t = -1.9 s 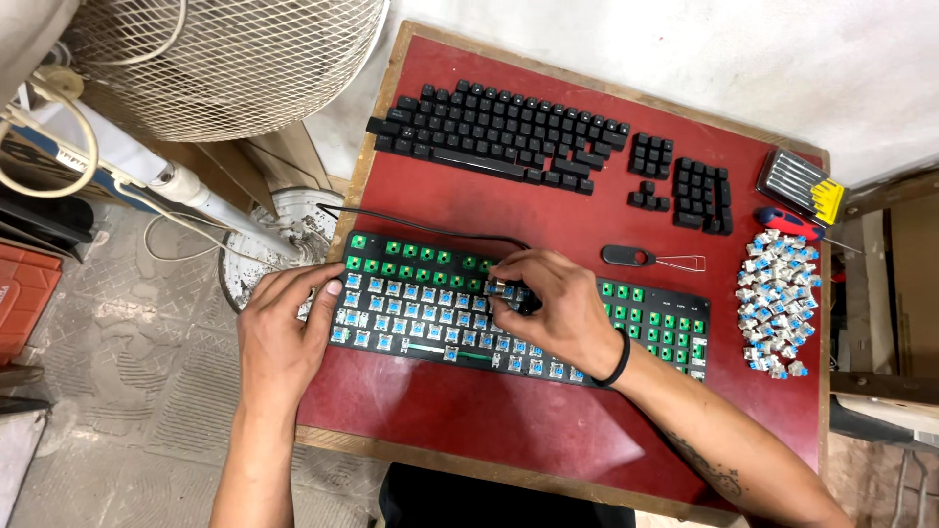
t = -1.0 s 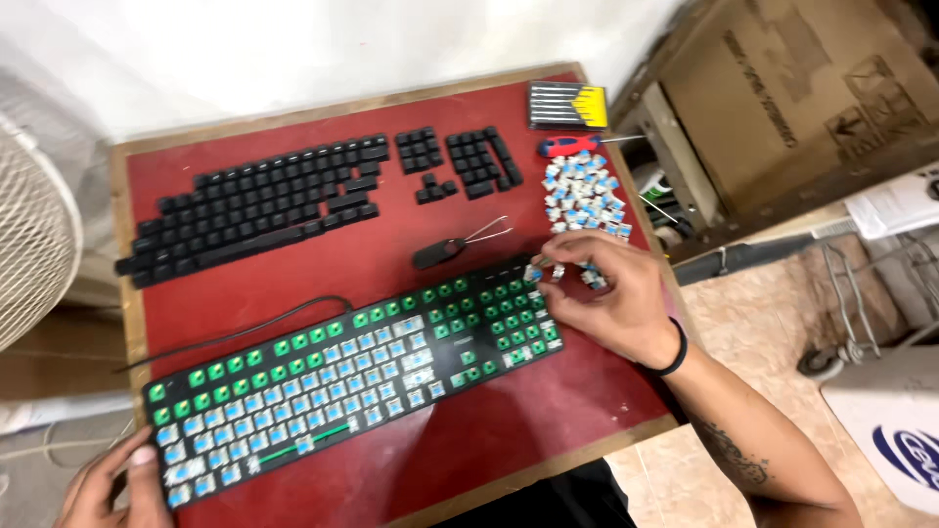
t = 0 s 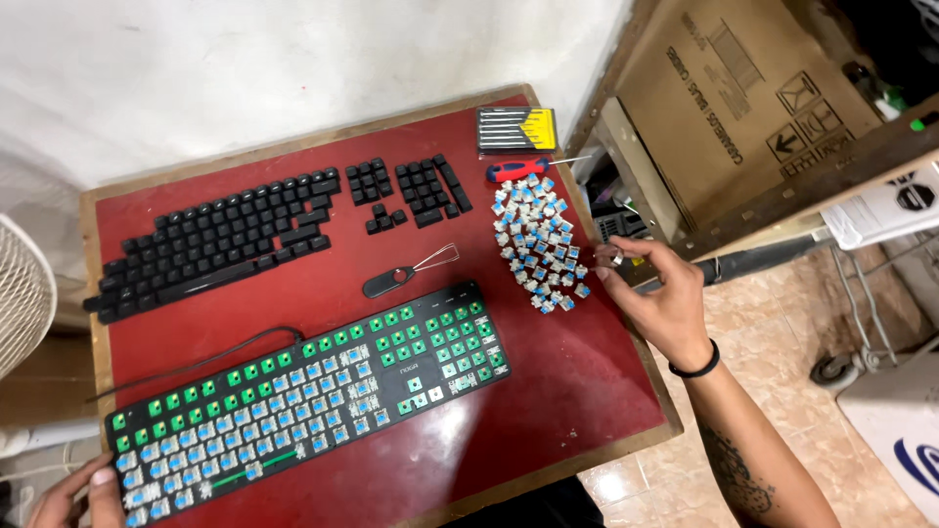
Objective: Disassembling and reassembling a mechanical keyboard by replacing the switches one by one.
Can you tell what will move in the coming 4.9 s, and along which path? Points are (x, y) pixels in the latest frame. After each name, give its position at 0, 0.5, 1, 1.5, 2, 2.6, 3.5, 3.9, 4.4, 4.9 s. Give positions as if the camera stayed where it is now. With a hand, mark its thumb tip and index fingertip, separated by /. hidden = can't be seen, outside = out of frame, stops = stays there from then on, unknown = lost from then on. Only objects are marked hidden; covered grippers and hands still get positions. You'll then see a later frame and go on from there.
small metal switch puller: (616, 258) (423, 324) (260, 395) (257, 395) (280, 386) (608, 273) (427, 315) (280, 384) (277, 388) (274, 392)
blue and white key switch: hidden hidden (241, 403) (250, 398) (266, 391) (592, 278) hidden hidden hidden hidden
left hand: (111, 481)/(100, 461) (90, 492)/(98, 474) (86, 486)/(94, 466) (83, 486)/(92, 469) (84, 489)/(94, 469) (100, 473)/(98, 455) (98, 485)/(101, 467) stops
right hand: (596, 273)/(608, 241) (425, 342)/(413, 311) (262, 410)/(244, 383) (266, 404)/(244, 384) (281, 398)/(271, 376) (594, 287)/(603, 263) (424, 332)/(414, 301) (286, 397)/(262, 378) (285, 395)/(265, 378) (271, 400)/(264, 385)

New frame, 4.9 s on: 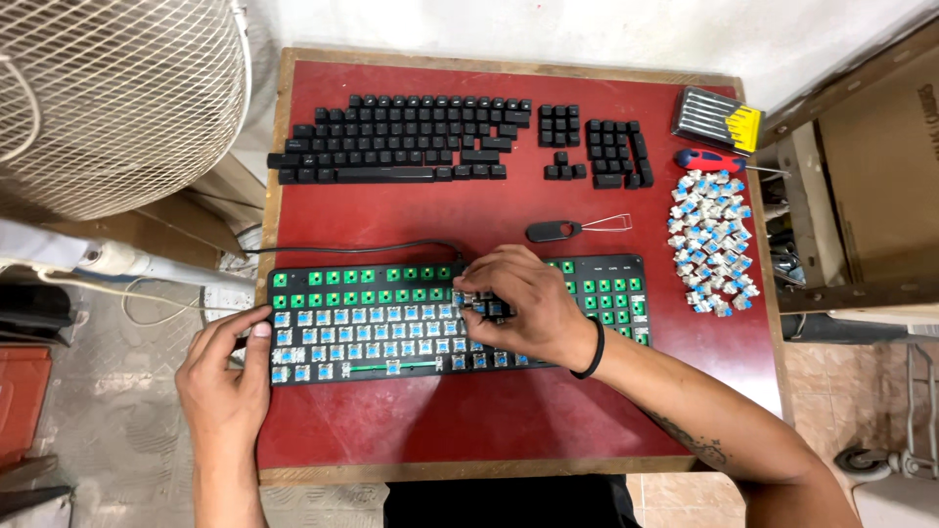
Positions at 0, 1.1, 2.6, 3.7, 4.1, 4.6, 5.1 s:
small metal switch puller: (471, 298) (752, 247) (482, 293) (717, 195) (695, 187) (638, 213) (498, 290)
blue and white key switch: (459, 298) (739, 247) hidden hidden hidden hidden hidden
blue and white key switch: hidden hidden (472, 292) (696, 199) (661, 187) stops
right hand: (462, 304)/(468, 288) (742, 255)/(756, 231) (473, 301)/(467, 283) (706, 204)/(718, 179) (689, 199)/(699, 177) (627, 229)/(636, 192) (496, 305)/(488, 279)

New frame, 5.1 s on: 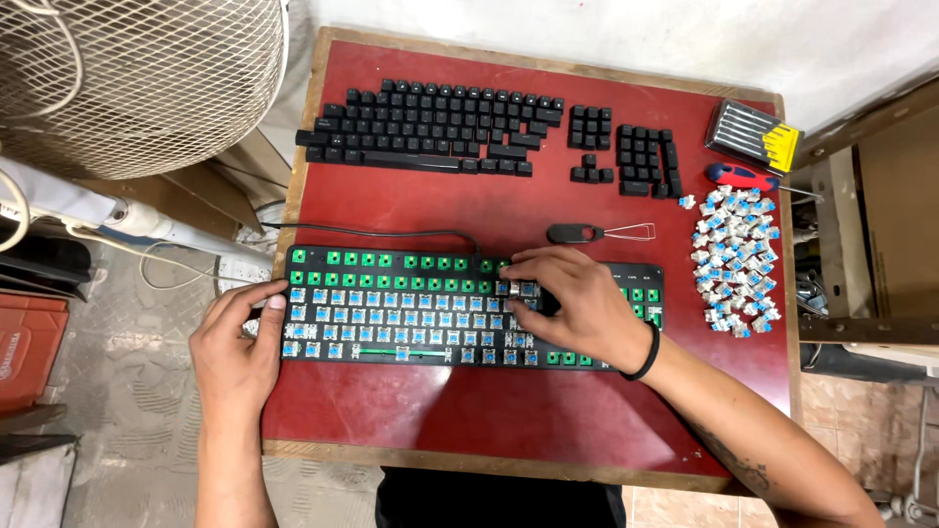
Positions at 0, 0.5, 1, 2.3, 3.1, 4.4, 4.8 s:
small metal switch puller: (515, 287) (517, 287) (676, 284) (732, 276) (536, 288) (790, 218) (817, 215)
blue and white key switch: (502, 287) (505, 285) (646, 281) hidden hidden hidden hidden
blue and white key switch: (530, 287) (530, 287) (530, 287) (530, 287) (526, 287) (771, 213) hidden
right hand: (511, 302)/(506, 275) (511, 292)/(512, 278) (659, 288)/(674, 271) (709, 284)/(729, 256) (535, 299)/(532, 275) (780, 229)/(790, 205) (801, 225)/(824, 199)

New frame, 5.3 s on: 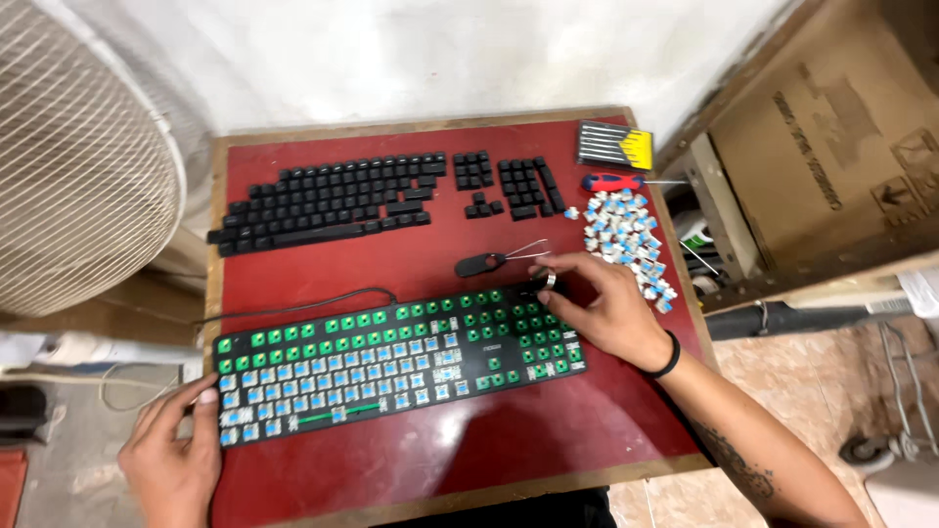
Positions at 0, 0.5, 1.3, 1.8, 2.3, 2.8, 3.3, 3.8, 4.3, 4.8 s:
small metal switch puller: (547, 280) (312, 363) (204, 386) (241, 373) (600, 264) (644, 219) (588, 239) (325, 353) (228, 380) (224, 381)
blue and white key switch: (227, 381) (227, 381) (224, 381) (251, 372) (582, 265) (627, 225) hidden hidden hidden hidden
left hand: (202, 393)/(211, 378) (192, 400)/(199, 386) (185, 396)/(194, 386) (190, 397)/(200, 380) (208, 389)/(214, 374) (205, 388)/(207, 375) (208, 390)/(215, 379) (196, 394)/(206, 381) (188, 396)/(196, 382) (188, 395)/(193, 382)
right hand: (541, 295)/(540, 263) (317, 380)/(294, 348) (211, 392)/(193, 374) (246, 383)/(228, 365) (588, 272)/(593, 250) (639, 231)/(646, 209) (588, 250)/(587, 222) (333, 366)/(302, 343) (239, 388)/(216, 363) (234, 385)/(215, 370)

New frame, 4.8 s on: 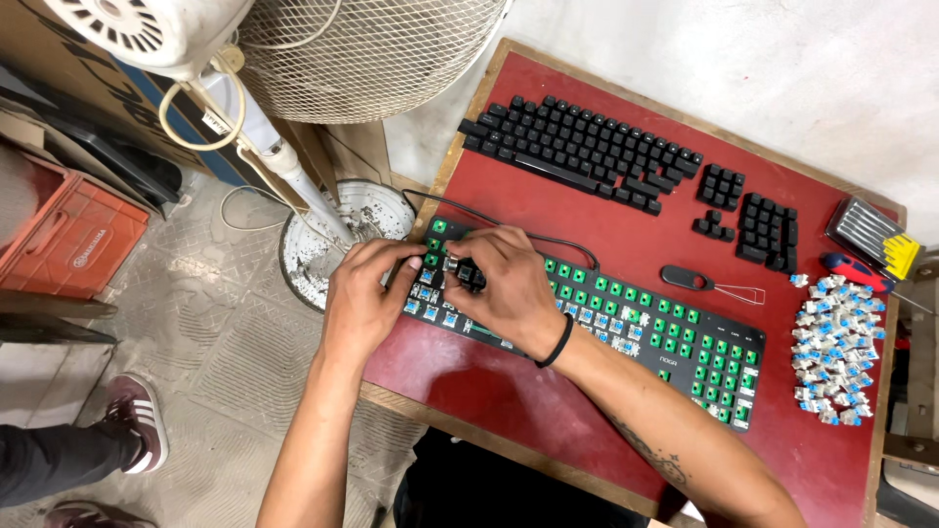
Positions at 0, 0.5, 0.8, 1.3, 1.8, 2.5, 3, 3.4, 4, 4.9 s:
small metal switch puller: (452, 264) (649, 298) (917, 345) (912, 363) (926, 358) (524, 274) (465, 266) (467, 268) (561, 269) (913, 368)
blue and white key switch: (448, 265) (620, 292) (870, 333) hidden hidden hidden hidden hidden hidden hidden
blue and white key switch: (463, 276) (463, 276) (463, 276) (463, 276) (463, 276) (463, 276) (463, 276) (464, 269) (548, 267) (874, 359)
right hand: (454, 272)/(453, 251) (636, 300)/(650, 285) (889, 342)/(921, 328) (898, 371)/(921, 361) (898, 363)/(931, 340) (521, 290)/(521, 257) (461, 278)/(463, 252) (466, 275)/(466, 258) (554, 280)/(563, 261) (898, 371)/(921, 356)

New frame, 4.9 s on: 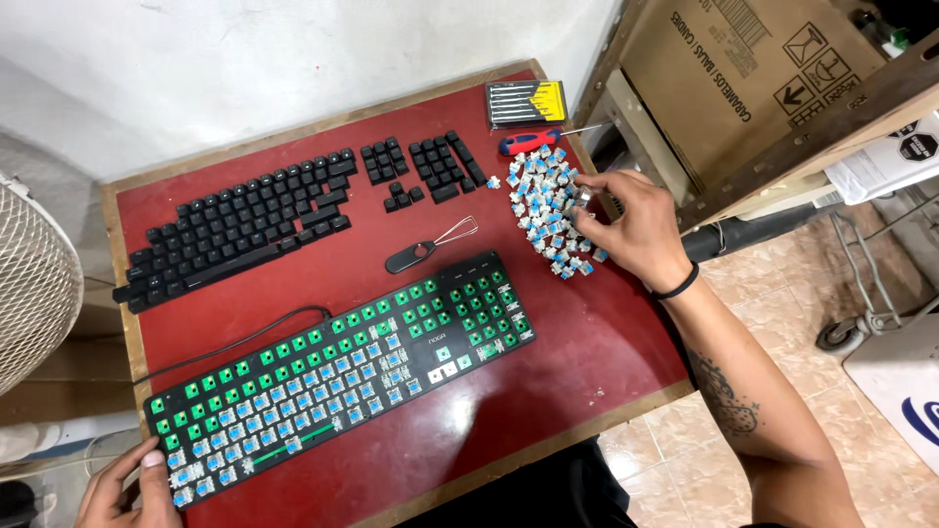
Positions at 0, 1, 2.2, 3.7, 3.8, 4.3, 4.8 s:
small metal switch puller: (582, 198) (329, 320) (192, 426) (581, 184) (584, 183) (496, 232) (266, 381)
blue and white key switch: (226, 417) (226, 417) (207, 419) (571, 187) (569, 189) hidden hidden
left hand: (151, 452)/(150, 437) (137, 463)/(141, 447) (131, 464)/(130, 448) (154, 451)/(149, 438) (152, 452)/(149, 438) (150, 454)/(155, 439) (132, 459)/(136, 444)
right hand: (577, 207)/(579, 185) (333, 338)/(308, 313) (194, 440)/(180, 424) (572, 198)/(578, 168) (572, 196)/(579, 166) (487, 251)/(485, 215) (273, 399)/(249, 375)

